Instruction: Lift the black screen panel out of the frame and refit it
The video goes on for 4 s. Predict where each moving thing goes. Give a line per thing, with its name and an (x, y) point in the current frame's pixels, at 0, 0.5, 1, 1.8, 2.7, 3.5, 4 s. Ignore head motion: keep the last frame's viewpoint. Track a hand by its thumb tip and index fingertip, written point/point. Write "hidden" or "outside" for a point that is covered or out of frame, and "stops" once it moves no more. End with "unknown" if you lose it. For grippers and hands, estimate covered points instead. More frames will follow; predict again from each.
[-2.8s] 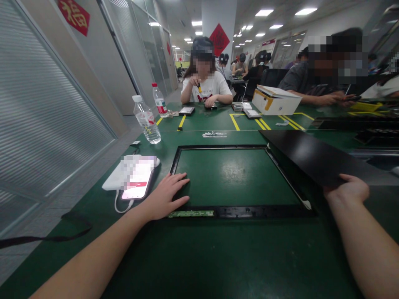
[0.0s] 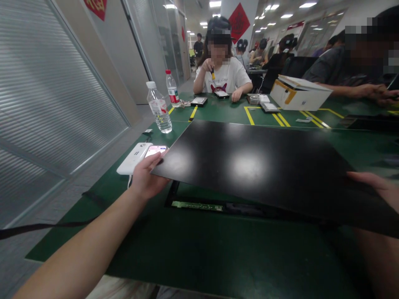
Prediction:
black screen panel: (259, 162) (234, 158) (233, 158) (233, 161) (239, 166) stops
left hand: (163, 152)/(174, 148) (162, 153)/(173, 141) (171, 158)/(178, 143) (175, 160)/(181, 147) (185, 169)/(189, 155) (189, 167)/(190, 159) (189, 171)/(188, 160)
right hand: (341, 176)/(352, 174) (311, 175)/(301, 170) (314, 171)/(308, 164) (315, 169)/(308, 166) (308, 174)/(305, 174) (305, 175)/(300, 175) (304, 180)/(300, 178)

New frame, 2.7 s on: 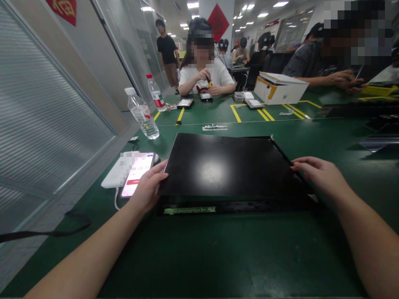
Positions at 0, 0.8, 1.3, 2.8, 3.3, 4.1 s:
left hand: (173, 174)/(177, 159) (177, 172)/(178, 163) (178, 176)/(177, 164) (178, 174)/(174, 165) (179, 178)/(177, 171) (178, 179)/(177, 171)
right hand: (294, 164)/(291, 165) (291, 166)/(287, 166) (291, 171)/(287, 169) (295, 175)/(285, 167) stops

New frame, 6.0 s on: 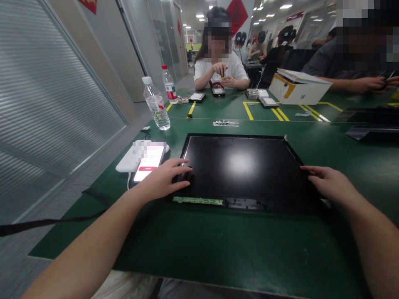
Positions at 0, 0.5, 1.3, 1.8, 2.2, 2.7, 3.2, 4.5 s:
left hand: (187, 183)/(192, 172) (180, 172)/(186, 163) (178, 173)/(186, 162) (178, 173)/(186, 163) (184, 173)/(187, 163) (187, 194)/(192, 167) (188, 192)/(192, 172) (179, 169)/(186, 161)

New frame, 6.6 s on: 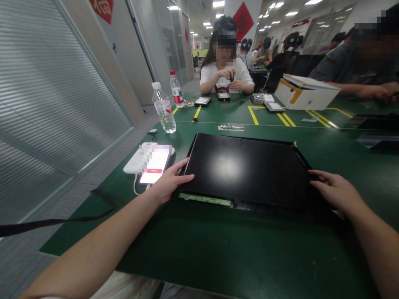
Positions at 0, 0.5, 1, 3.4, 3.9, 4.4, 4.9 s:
black screen panel: (246, 169) (246, 167) (245, 161) (370, 165) (371, 165) (361, 162) (360, 162)
left hand: (196, 177)/(194, 158) (196, 175)/(196, 155) (195, 172)/(195, 148) (207, 199)/(209, 173) (207, 198)/(210, 175) (207, 199)/(208, 175) (209, 212)/(227, 195)

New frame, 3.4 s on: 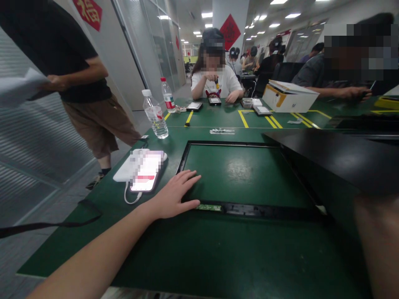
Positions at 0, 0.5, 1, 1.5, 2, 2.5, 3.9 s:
black screen panel: (346, 162) (347, 162) (339, 159) (338, 159) (337, 158) stops
left hand: (200, 203)/(202, 177) (200, 202)/(202, 178) (200, 203)/(201, 179) (202, 216)/(219, 197) (201, 226)/(221, 212) (201, 225)/(221, 213) (195, 215)/(204, 216)
right hand: outside (384, 171)/(390, 179) (354, 176)/(365, 177) (346, 179)/(360, 178) (346, 179)/(357, 175) stops

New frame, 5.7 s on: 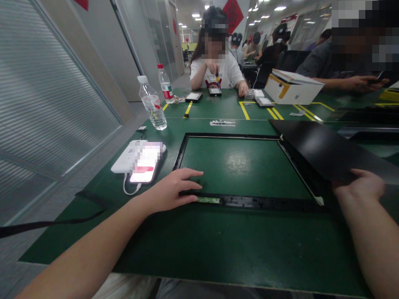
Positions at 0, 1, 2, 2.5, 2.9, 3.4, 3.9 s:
black screen panel: hidden (338, 148) (290, 145) (285, 136) (263, 153) (223, 154) (227, 155)
left hand: (196, 198)/(203, 191) (197, 200)/(206, 200) (196, 198)/(204, 184) (177, 155)/(183, 156) (166, 153)/(178, 145) (154, 149)/(161, 137) (171, 154)/(177, 142)

